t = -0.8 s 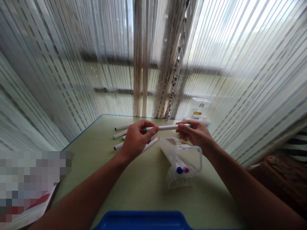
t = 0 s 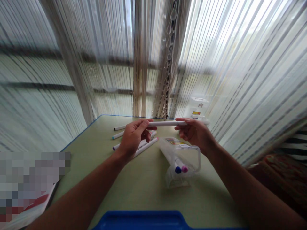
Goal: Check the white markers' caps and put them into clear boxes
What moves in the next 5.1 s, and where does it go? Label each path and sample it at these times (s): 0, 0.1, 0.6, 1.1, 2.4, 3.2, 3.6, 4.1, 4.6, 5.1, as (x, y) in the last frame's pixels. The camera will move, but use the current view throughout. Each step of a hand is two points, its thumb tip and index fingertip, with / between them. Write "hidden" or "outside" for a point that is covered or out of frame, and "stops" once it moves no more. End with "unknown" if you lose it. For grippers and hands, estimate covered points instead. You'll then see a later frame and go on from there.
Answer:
left hand: (150, 121)/(154, 122) (149, 121)/(154, 121) (153, 123)/(154, 123) (159, 129)/(154, 128) (148, 121)/(152, 121) (157, 126)/(154, 128) (161, 129)/(154, 130) (154, 123)/(155, 125) (152, 122)/(154, 123) (159, 127)/(156, 127)
right hand: (184, 120)/(177, 120) (185, 120)/(177, 120) (182, 122)/(176, 122) (176, 127)/(174, 125) (186, 122)/(178, 120) (179, 123)/(176, 124) (176, 126)/(176, 126) (181, 120)/(176, 122) (182, 120)/(177, 121) (177, 125)/(176, 124)

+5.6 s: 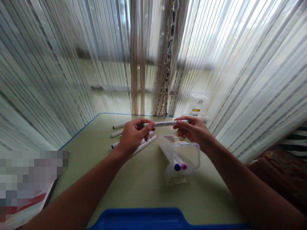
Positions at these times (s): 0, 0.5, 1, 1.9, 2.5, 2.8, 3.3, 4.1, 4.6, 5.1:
white marker with green caps: (166, 123) (165, 124) (166, 124) (169, 127) (169, 127) (169, 127) (169, 127) (169, 127) (169, 128) (166, 130)
left hand: (157, 124)/(155, 126) (156, 124)/(154, 125) (159, 127)/(155, 126) (165, 136)/(162, 133) (166, 136)/(163, 135) (166, 137)/(164, 135) (164, 136)/(164, 135) (159, 129)/(161, 134) (165, 137)/(164, 135) (162, 136)/(163, 133)
right hand: (177, 123)/(176, 122) (177, 122)/(175, 121) (176, 124)/(175, 122) (176, 124)/(174, 122) (176, 125)/(174, 122) (176, 125)/(173, 122) (177, 122)/(173, 122) (176, 122)/(175, 123) (176, 123)/(175, 124) (175, 134)/(173, 124)

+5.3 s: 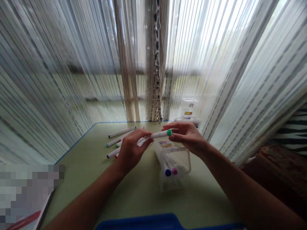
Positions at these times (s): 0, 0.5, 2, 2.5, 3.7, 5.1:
white marker with green caps: (156, 135) (150, 137) (159, 133) (162, 136) (146, 148) (139, 150)
left hand: (153, 140)/(154, 136) (151, 139)/(153, 133) (148, 136)/(154, 129) (148, 138)/(155, 130) (140, 141)/(148, 132) (141, 145)/(149, 136)
right hand: (168, 140)/(166, 128) (169, 131)/(164, 125) (175, 134)/(168, 128) (178, 140)/(173, 136) (141, 155)/(136, 161) (125, 183)/(120, 171)

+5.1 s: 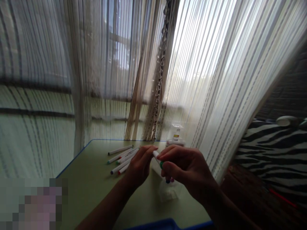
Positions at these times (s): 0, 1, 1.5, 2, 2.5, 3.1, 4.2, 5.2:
white marker with green caps: (158, 157) (159, 156) (158, 154) (150, 150) (157, 147) (163, 149) stops
left hand: (152, 157)/(159, 150) (152, 156)/(158, 149) (151, 157)/(158, 151) (147, 154)/(154, 148) (147, 154)/(154, 149) (149, 157)/(156, 153) (151, 155)/(156, 152) (162, 159)/(162, 152)
right hand: (162, 168)/(161, 161) (163, 159)/(160, 161) (168, 134)/(165, 142) (172, 141)/(173, 153) (168, 141)/(164, 143) (177, 142)/(172, 141) (178, 137)/(175, 141) (165, 146)/(163, 147)

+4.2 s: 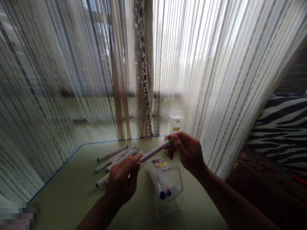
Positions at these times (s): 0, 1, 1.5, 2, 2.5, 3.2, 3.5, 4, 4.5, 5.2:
white marker with green caps: (153, 153) (156, 154) (158, 156) (157, 153) (154, 147) (152, 148) (155, 147) (178, 168) (216, 201) (175, 190)
left hand: (138, 164)/(145, 157) (150, 170)/(149, 160) (155, 174)/(155, 164) (148, 168)/(147, 162) (140, 158)/(140, 155) (133, 154)/(137, 154) (135, 155)/(138, 160) (142, 162)/(145, 161) (148, 168)/(152, 161) (153, 174)/(160, 166)
right hand: (171, 136)/(169, 141) (159, 147)/(157, 147) (158, 149)/(154, 148) (162, 143)/(159, 142) (168, 139)/(167, 139) (167, 147)/(163, 142) (167, 147)/(163, 143) unknown

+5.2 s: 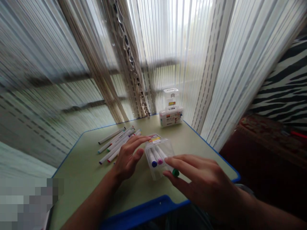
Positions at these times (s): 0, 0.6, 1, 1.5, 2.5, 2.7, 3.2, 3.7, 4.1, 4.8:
white marker with green caps: (166, 159) (160, 155) (161, 155) (161, 156) stops
white marker with red caps: hidden hidden hidden hidden (133, 152) (134, 150) (131, 130) (139, 127) (139, 125) (143, 125)
left hand: (144, 149)/(153, 141) (145, 149)/(154, 141) (145, 150)/(154, 141) (146, 151)/(155, 141) (138, 150)/(136, 153) (139, 147)/(137, 150) (137, 130)/(134, 129) (134, 130)/(136, 129) (129, 130)/(131, 127) (132, 132)/(134, 126)
right hand: (170, 173)/(164, 166) (161, 167)/(164, 161) (160, 171)/(161, 156) (160, 178)/(160, 156) (156, 117)/(158, 123) (156, 118)/(158, 124) (153, 116)/(151, 120) (152, 121)/(151, 121) (152, 123)/(152, 119) (155, 119)/(154, 118)

